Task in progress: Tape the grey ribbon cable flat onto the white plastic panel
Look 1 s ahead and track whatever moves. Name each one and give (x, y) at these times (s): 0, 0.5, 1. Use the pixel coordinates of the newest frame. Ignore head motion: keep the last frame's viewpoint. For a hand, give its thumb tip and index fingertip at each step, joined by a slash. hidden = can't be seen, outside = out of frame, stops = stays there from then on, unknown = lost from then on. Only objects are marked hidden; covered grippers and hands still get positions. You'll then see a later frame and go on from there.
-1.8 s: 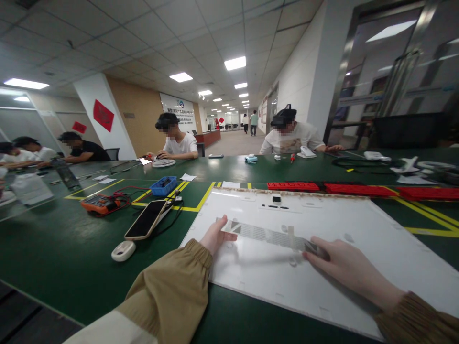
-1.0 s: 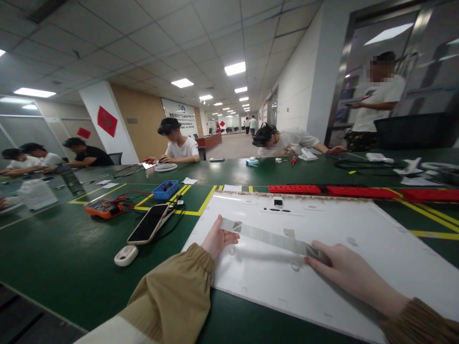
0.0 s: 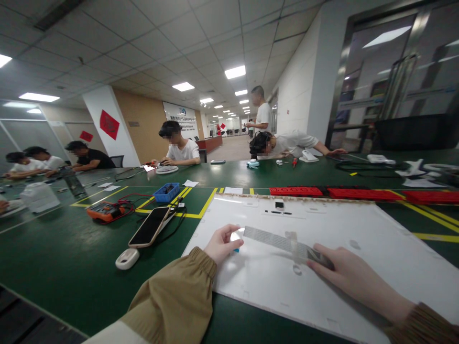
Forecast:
left hand: (247, 242)/(243, 232) (244, 236)/(233, 247) (246, 238)/(232, 252)

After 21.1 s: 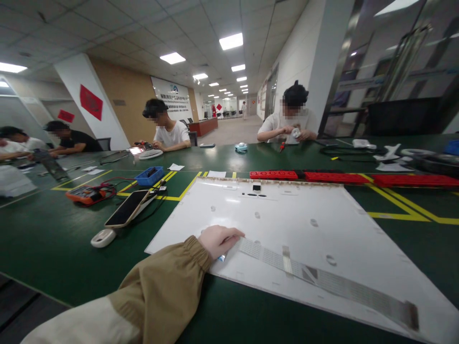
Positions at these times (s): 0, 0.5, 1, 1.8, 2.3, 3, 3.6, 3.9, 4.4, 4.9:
grey ribbon cable: (294, 268) (288, 263) (274, 251) (271, 248) (263, 268) (272, 224) (248, 216) (228, 218) (224, 221) (224, 219)
left hand: (237, 238)/(244, 237) (234, 233)/(242, 231) (223, 219)/(231, 216) (215, 212)/(223, 208) (221, 217)/(228, 215) (223, 217)/(228, 213) (213, 206)/(217, 203) (194, 205)/(197, 203) (195, 211)/(196, 213) (195, 210)/(198, 210)

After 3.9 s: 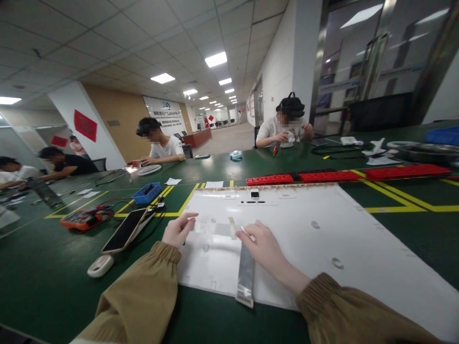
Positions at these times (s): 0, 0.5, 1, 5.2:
grey ribbon cable: (229, 229) (225, 233) (225, 231) (222, 221)
left hand: (194, 219)/(197, 216) (195, 226)/(197, 227) (195, 225)/(198, 224) unknown
right hand: (240, 231)/(248, 245) (234, 234)/(240, 241) (236, 236)/(234, 227) (247, 214)/(233, 217)

